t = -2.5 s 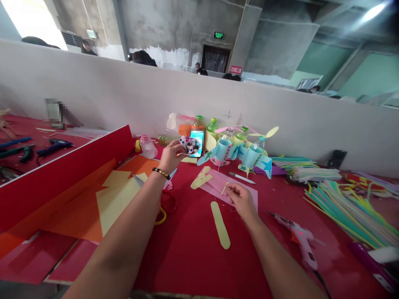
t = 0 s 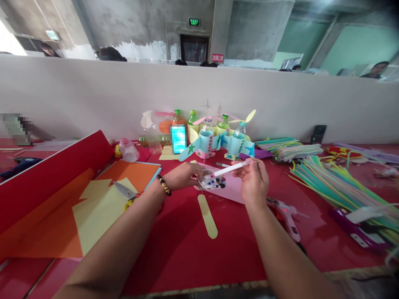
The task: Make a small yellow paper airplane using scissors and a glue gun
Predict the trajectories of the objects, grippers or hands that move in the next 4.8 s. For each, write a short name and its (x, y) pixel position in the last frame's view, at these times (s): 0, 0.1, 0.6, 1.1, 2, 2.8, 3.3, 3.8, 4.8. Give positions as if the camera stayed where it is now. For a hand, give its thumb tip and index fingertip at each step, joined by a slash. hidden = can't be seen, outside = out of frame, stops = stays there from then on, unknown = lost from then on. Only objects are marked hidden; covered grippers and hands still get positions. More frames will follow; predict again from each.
patterned paper cup of markers: (209, 180) (209, 180) (176, 156) (171, 157) stops
white marker with pink end: (233, 168) (235, 167) (230, 172) (237, 185) (231, 187) (230, 179) (233, 173) (239, 171) (229, 217)
left hand: (205, 185)/(200, 184) (204, 184)/(200, 184) (175, 159)/(170, 159) (170, 158)/(166, 159) (163, 144)/(160, 150) (209, 178)/(207, 180) (216, 180)/(208, 185) (214, 247)/(211, 252) (206, 262)/(210, 259)
right hand: (254, 161)/(249, 162) (257, 161)/(251, 163) (245, 161)/(242, 165) (231, 169)/(233, 168) (223, 173)/(224, 172) (220, 177)/(219, 177) (234, 165)/(232, 172) (236, 167)/(235, 171) (217, 217)/(218, 217)

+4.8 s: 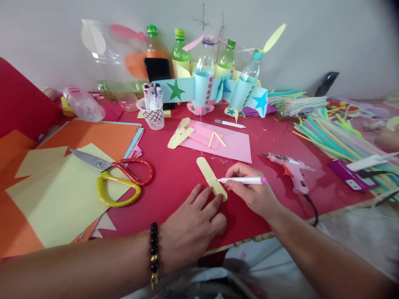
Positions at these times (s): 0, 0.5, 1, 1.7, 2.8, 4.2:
white marker with pink end: (243, 180) (241, 183) (242, 179) (233, 183) (236, 184) (232, 183)
long rounded yellow paper strip: (211, 179) (210, 180) (216, 199) (222, 202) stops
left hand: (215, 227)/(220, 223) (208, 210)/(207, 208) (216, 227)/(214, 222) (218, 238)/(218, 231) (215, 237)/(217, 230) (214, 237)/(218, 230)
right hand: (227, 181)/(228, 181) (225, 190)/(222, 179) (230, 180)/(222, 173) (221, 185)/(220, 184) (225, 185)/(224, 185) (221, 184)/(223, 185)

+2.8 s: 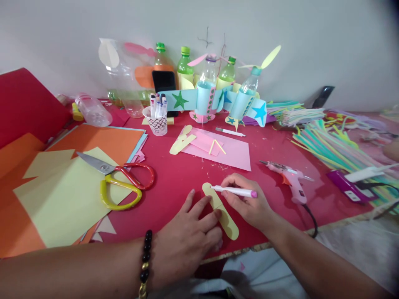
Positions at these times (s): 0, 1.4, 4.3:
white marker with pink end: (235, 191) (232, 190) (287, 101)
right hand: (225, 192)/(224, 191) (221, 191)/(222, 192) (279, 99)/(277, 101)

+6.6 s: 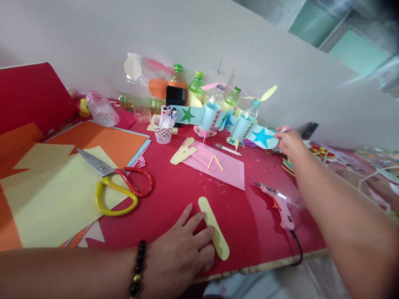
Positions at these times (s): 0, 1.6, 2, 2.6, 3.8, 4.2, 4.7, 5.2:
white marker with pink end: (282, 130) (283, 131) (282, 131) (296, 138) (229, 205) stops
right hand: (273, 135)/(276, 130) (272, 138)/(275, 132) (270, 138)/(275, 132) (284, 136)/(290, 135) (217, 203)/(217, 205) stops

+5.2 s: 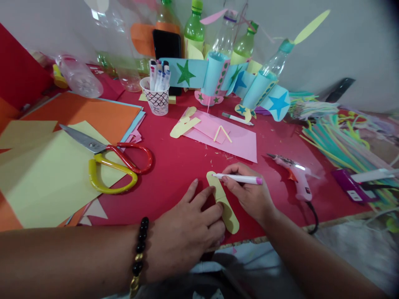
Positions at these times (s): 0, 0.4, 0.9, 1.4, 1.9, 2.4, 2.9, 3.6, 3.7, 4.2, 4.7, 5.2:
white marker with pink end: (239, 179) (240, 179) (244, 180) (241, 179) (239, 179) (239, 182) (239, 185) (238, 179) (238, 179) (242, 182) (248, 185) (238, 185)
left hand: (217, 237)/(220, 230) (218, 238)/(220, 230) (215, 223)/(214, 219) (213, 221)/(211, 217) stops
right hand: (225, 177)/(224, 178) (226, 178)/(225, 179) (229, 179)/(228, 179) (226, 179)/(226, 180) (225, 178)/(224, 179) (225, 181)/(225, 184) (226, 186)/(226, 189) (226, 177)/(224, 178) (225, 178)/(224, 179) (228, 181)/(228, 184) (232, 183)/(232, 187) (224, 184)/(222, 184)

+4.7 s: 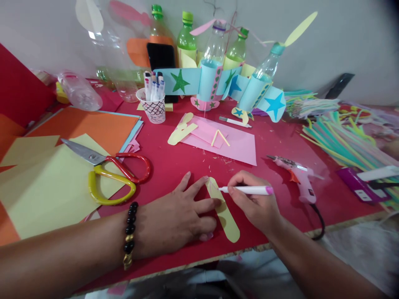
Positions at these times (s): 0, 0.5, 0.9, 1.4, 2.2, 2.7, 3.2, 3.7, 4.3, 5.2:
white marker with pink end: (247, 190) (236, 191) (235, 190) (241, 186) (244, 185) (241, 187) (238, 194) (236, 191) (237, 191) (246, 190)
right hand: (230, 189)/(230, 193) (222, 190)/(221, 191) (220, 191)/(220, 192) (227, 184)/(227, 188) (229, 183)/(229, 186) (227, 186)/(227, 190) (223, 193)/(223, 197) (221, 190)/(220, 191) (222, 191)/(221, 192) (229, 190)/(229, 193)

